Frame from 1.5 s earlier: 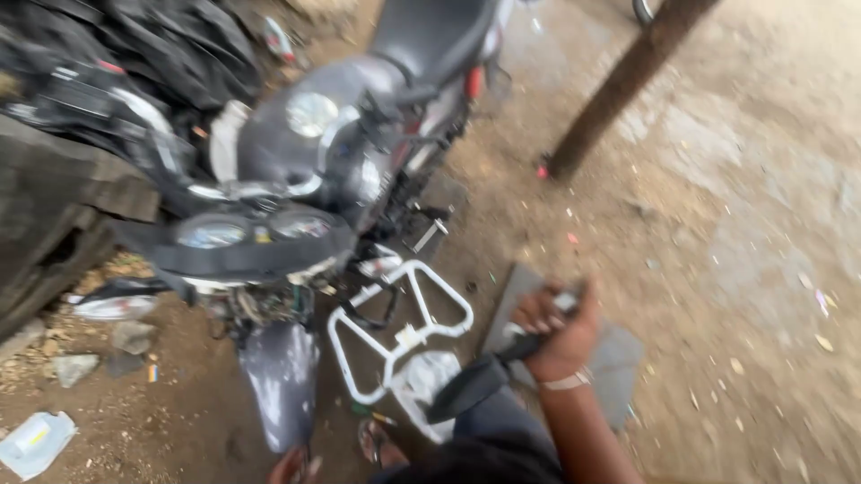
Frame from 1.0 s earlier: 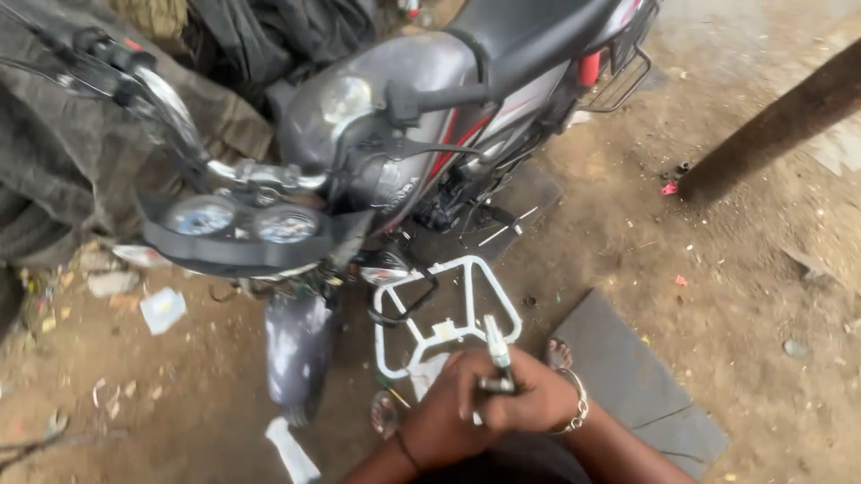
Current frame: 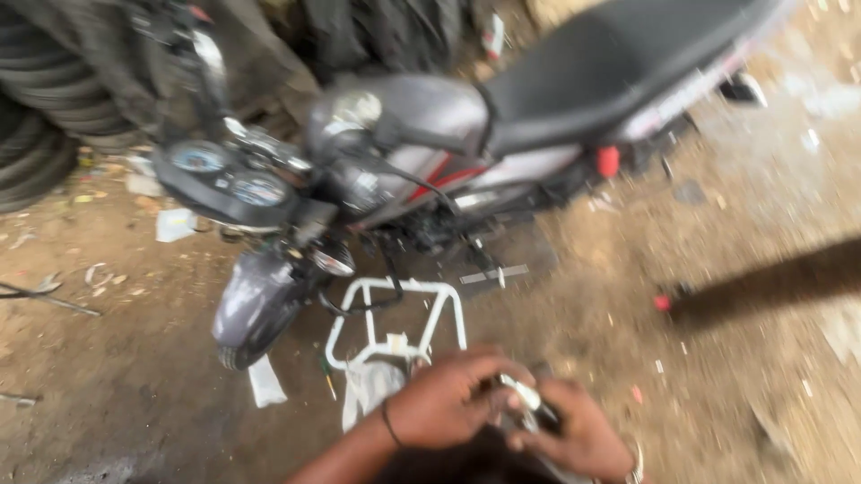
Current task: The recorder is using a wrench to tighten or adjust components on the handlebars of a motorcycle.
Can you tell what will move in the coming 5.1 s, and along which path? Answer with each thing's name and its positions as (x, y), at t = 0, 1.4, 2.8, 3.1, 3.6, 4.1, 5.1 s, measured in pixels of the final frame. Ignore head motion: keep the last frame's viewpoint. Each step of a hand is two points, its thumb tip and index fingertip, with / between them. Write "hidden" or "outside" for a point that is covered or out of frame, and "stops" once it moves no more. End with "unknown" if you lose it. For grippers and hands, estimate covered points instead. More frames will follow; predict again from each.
black rear-view mirror with stem: (541, 417) (458, 201) (470, 155) (468, 172) (429, 164) (422, 161) (416, 157)
silver wrench: (527, 422) (475, 189) (474, 123) (466, 146) (455, 160) (448, 159) (444, 157)
left hand: (512, 394)/(521, 382) (356, 158)/(371, 149) (400, 130)/(384, 111) (398, 133)/(392, 112) (403, 132)/(384, 122) (402, 136)/(390, 109) (386, 127)/(380, 106)
right hand: (509, 441)/(516, 411) (465, 218)/(462, 205) (454, 150)/(452, 151) (445, 164)/(448, 166) (437, 175)/(444, 175) (430, 171)/(437, 173) (424, 167)/(429, 171)

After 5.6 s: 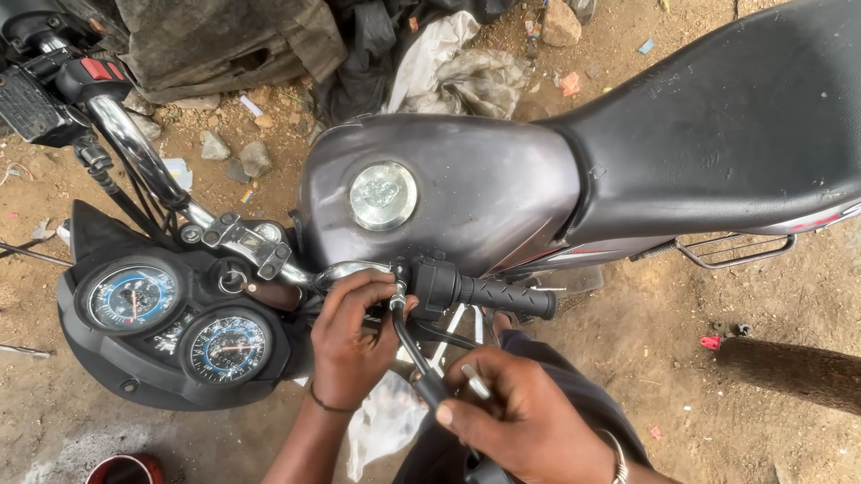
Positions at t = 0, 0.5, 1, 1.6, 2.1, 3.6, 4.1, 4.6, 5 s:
black rear-view mirror with stem: (433, 393) (425, 407) outside outside outside (525, 144) (554, 355) (469, 439) (377, 464)
silver wrench: (476, 383) (469, 396) (431, 407) (422, 349) (408, 322) (401, 239) (471, 281) (418, 329) (355, 302)
left hand: (412, 302)/(389, 287) (410, 306)/(402, 286) (345, 378)/(343, 305) outside/(270, 446) outside (471, 288)/(428, 259) (519, 349)/(513, 335) (404, 379)/(403, 342) (302, 288)/(316, 282)
right hand: (443, 412)/(449, 402) (432, 425)/(434, 408) (391, 427)/(384, 410) (402, 391)/(398, 366) (418, 327)/(426, 311) (393, 244)/(380, 218) (517, 287)/(515, 279) (414, 357)/(429, 346) (439, 361)/(439, 351)

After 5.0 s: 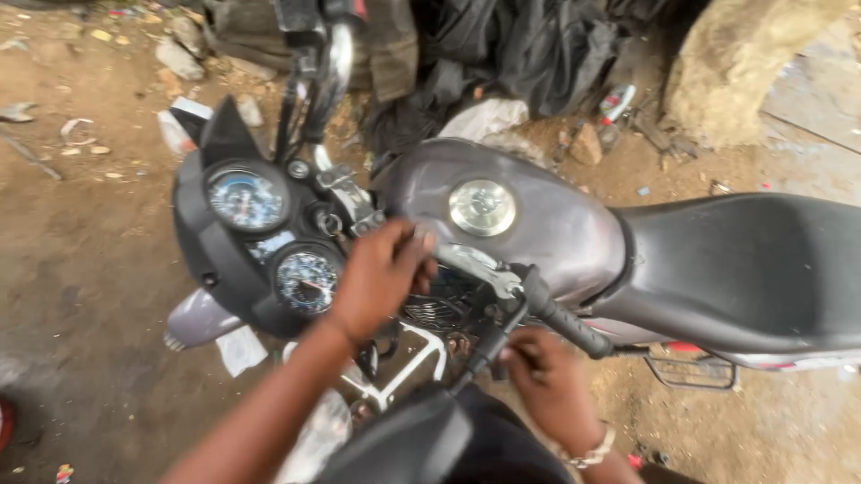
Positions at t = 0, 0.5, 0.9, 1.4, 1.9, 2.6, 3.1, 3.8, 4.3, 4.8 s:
black rear-view mirror with stem: (424, 428) (372, 291) (611, 147) (581, 428) (339, 305) (660, 229) (687, 395) (588, 360) stops
silver wrench: (468, 265) (525, 278) (546, 291) (448, 287) (491, 236) (504, 308) (457, 274) (449, 311) (577, 339) (523, 252)
left hand: (431, 235)/(434, 238) (569, 245)/(539, 237) (545, 335)/(561, 304) (440, 348)/(452, 340) (513, 192)/(525, 194) (542, 374)/(566, 365) (417, 252)/(408, 241) (416, 336)/(411, 315) (494, 377)/(478, 353) (545, 316)/(486, 280)
right hand: (503, 349)/(506, 340) (637, 314)/(641, 303) (681, 310)/(685, 304) (622, 375)/(621, 371) (570, 389)/(567, 379) (579, 335)/(580, 328) (590, 393)/(590, 390) (518, 338)/(525, 312) (582, 360)/(569, 355) (536, 248)/(520, 239)

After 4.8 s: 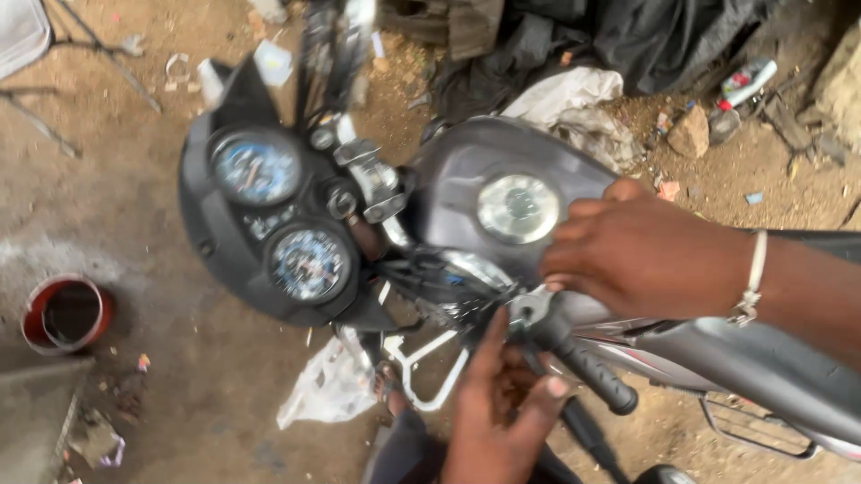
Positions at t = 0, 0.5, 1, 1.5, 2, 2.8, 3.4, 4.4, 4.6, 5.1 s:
black rear-view mirror with stem: (599, 450) outside (394, 339) (475, 145) (643, 470) (408, 344) (403, 166) (473, 459) (404, 442) (356, 205)
silver wrench: (545, 297) (547, 313) (531, 335) (475, 323) (554, 266) (540, 323) (483, 311) (534, 297) (544, 294) (505, 284)
left hand: (552, 380)/(499, 314) (538, 390)/(506, 319) (384, 398)/(401, 387) (431, 317)/(449, 305) (616, 237)/(595, 240) (532, 431)/(542, 377) (424, 365)/(465, 340) (597, 352)/(606, 338) (567, 405)/(608, 354) (444, 354)/(455, 336)
right hand: (559, 298)/(546, 279) (554, 329)/(556, 305) (502, 394)/(504, 357) (434, 379)/(443, 321) (672, 439)/(672, 422) (642, 437)/(640, 422) (664, 395)/(661, 384) (678, 462)/(678, 449) (635, 431)/(634, 421) (599, 395)/(598, 384)

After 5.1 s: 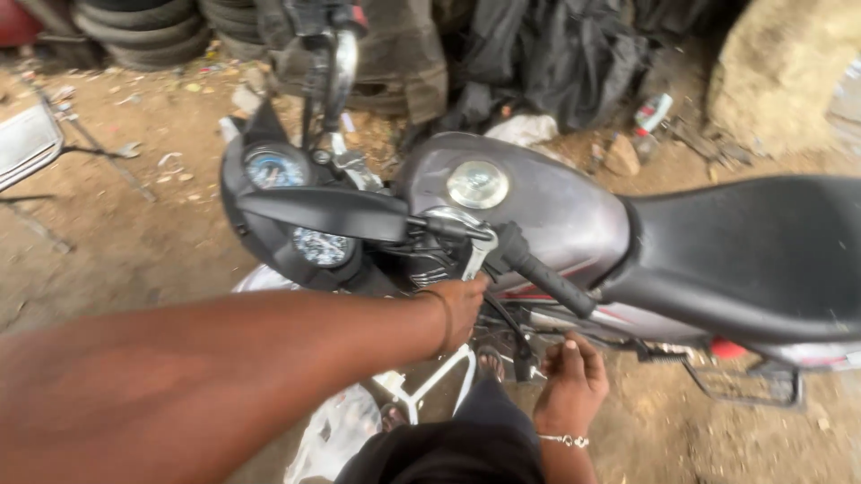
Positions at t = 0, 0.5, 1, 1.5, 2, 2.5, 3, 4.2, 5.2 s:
black rear-view mirror with stem: (343, 215) (345, 167) (469, 129) (511, 375) (415, 323) (327, 275) (335, 214) (470, 93) (470, 93)
silver wrench: (474, 265) (441, 265) (430, 244) (470, 253) (507, 262) (466, 273) (458, 267) (495, 341) (486, 216)
left hand: (432, 332)/(441, 319) (431, 315)/(444, 292) (389, 201)/(387, 195) (599, 264)/(575, 259) (581, 302)/(576, 282) (470, 349)/(466, 347) (458, 305)/(459, 265) (474, 383)/(485, 361) (607, 325)/(600, 318)
right hand: (569, 342)/(567, 335) (590, 308)/(585, 299) (537, 290)/(547, 266) (576, 297)/(565, 287) (589, 294)/(571, 274) (583, 288)/(552, 272) (563, 284)/(564, 273) (514, 353)/(491, 337) (490, 224)/(502, 199)

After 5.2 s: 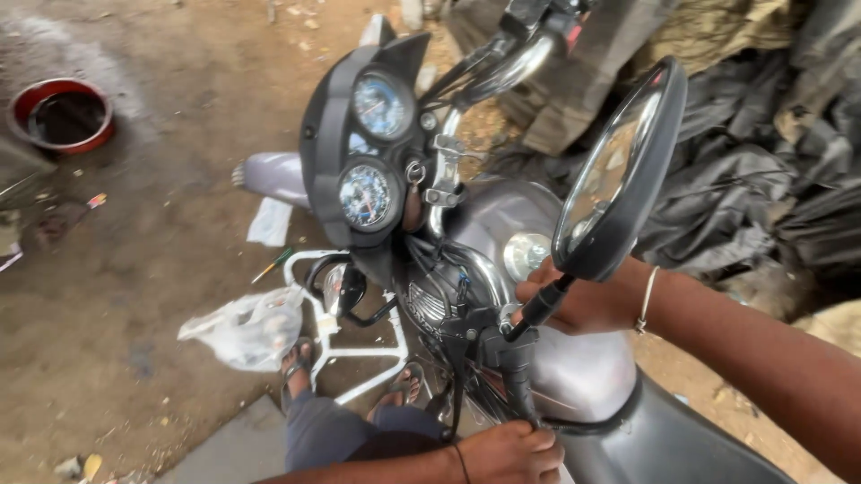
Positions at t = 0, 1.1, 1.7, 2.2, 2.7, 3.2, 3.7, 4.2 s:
black rear-view mirror with stem: (612, 195) outside outside outside outside outside (374, 446) (352, 334)
silver wrench: (522, 308) (536, 345) (533, 309) (528, 310) (528, 318) (517, 351) (494, 359) (496, 340)
left hand: (540, 483)/(540, 470) (534, 465)/(557, 453) (389, 428)/(400, 420) (406, 428)/(414, 422) (442, 402)/(454, 388) (438, 407)/(446, 395) (496, 476)/(499, 454) (564, 458)/(565, 437)
right hand: (519, 319)/(549, 306) (548, 369)/(542, 331) (532, 304)/(577, 303) (527, 327)/(564, 308) (530, 328)/(562, 314) (514, 362)/(526, 358) (482, 366)/(468, 390) (473, 343)/(461, 343)

